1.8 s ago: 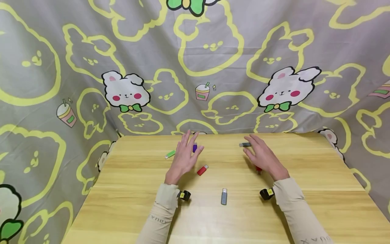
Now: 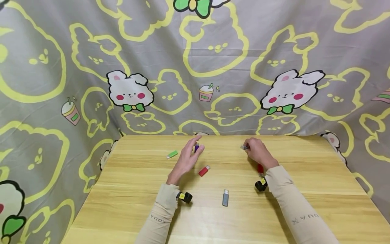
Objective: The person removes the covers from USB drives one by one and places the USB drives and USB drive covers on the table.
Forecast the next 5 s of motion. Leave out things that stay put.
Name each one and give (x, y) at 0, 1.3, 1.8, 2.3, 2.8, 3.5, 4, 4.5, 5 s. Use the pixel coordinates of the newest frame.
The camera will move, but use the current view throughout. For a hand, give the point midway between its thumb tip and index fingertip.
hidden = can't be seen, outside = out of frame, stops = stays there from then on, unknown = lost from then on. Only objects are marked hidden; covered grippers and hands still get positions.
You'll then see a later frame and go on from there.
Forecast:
gray USB drive: (246, 146) (233, 145) (228, 146) (227, 145) (224, 147) (219, 148) (218, 149) (218, 150) (222, 150)
clear USB cap: (243, 147) (230, 143) (224, 143) (223, 143) (220, 145) (216, 147) (215, 148) (215, 149) (202, 143)
left hand: (202, 141) (207, 146) (208, 145) (214, 145) (217, 146) (216, 148) (216, 148) (216, 149) (204, 143)
right hand: (247, 150) (233, 146) (228, 146) (226, 146) (224, 147) (219, 149) (218, 151) (218, 152) (223, 152)

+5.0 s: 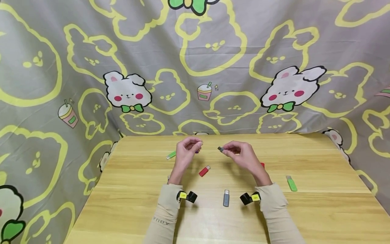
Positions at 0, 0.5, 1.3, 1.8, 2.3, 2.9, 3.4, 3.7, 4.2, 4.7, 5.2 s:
clear USB cap: (201, 143) (203, 144) (205, 145) (206, 145) (205, 146) (206, 147) (206, 148) (206, 149) (208, 149) stops
left hand: (203, 143) (204, 144) (206, 145) (207, 145) (206, 146) (208, 147) (207, 148) (208, 148) (209, 149) (211, 149) (212, 150)
right hand: (222, 152) (223, 151) (228, 146) (228, 142) (225, 141) (224, 145) (225, 146) (225, 146) (228, 142) (231, 146) (235, 148)

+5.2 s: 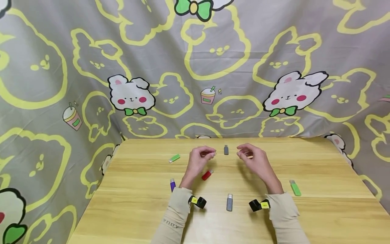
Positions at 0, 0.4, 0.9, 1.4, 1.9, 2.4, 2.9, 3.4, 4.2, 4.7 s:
clear USB cap: (214, 153) (219, 152) (222, 151) stops
left hand: (216, 153) (221, 152) (222, 150) (223, 150) (221, 151) (220, 148) (217, 153) (210, 154) stops
right hand: (238, 152) (246, 156) (252, 159) (260, 159) (262, 159) (264, 160) (266, 163) (266, 168) (266, 172) (261, 168)

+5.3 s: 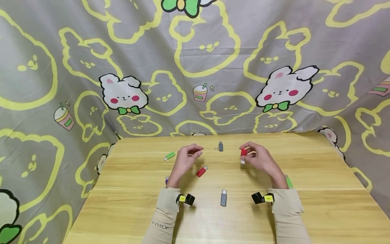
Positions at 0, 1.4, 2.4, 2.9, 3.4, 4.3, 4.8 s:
red USB drive: (244, 153) (223, 154) (218, 155) (217, 156) stops
clear USB cap: (243, 161) (217, 154) (214, 156) stops
left hand: (202, 152) (214, 156) stops
right hand: (242, 154) (223, 157) (217, 157) (217, 159) stops

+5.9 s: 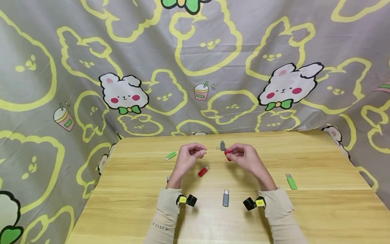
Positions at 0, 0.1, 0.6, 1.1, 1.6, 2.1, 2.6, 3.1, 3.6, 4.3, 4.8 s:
red USB drive: (229, 155) (228, 153) (233, 145) stops
clear USB cap: (205, 152) (205, 152) (203, 151) (203, 152) (203, 152) (204, 153) (206, 153) (208, 154) (217, 150) (229, 147) (231, 148)
left hand: (206, 152) (206, 152) (205, 150) (205, 151) (205, 152) (206, 153) (207, 153) (210, 154) (219, 149) (229, 146) (232, 148)
right hand: (228, 155) (229, 153) (234, 144) (236, 143) (237, 144) (238, 145) (239, 143) (240, 150) (244, 152) (252, 151) (257, 149)

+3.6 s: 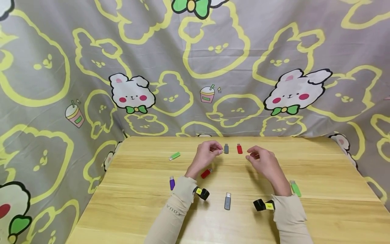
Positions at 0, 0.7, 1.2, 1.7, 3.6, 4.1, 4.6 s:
clear USB cap: (221, 152) (233, 150) stops
green USB drive with clear cap: (296, 189) hidden hidden hidden (295, 190) (292, 185) (290, 181)
left hand: (223, 151) (233, 149) (236, 151) (236, 150) (190, 147) (187, 145) (191, 143)
right hand: (248, 155) (256, 155) (261, 153) (266, 152) (296, 182) unknown

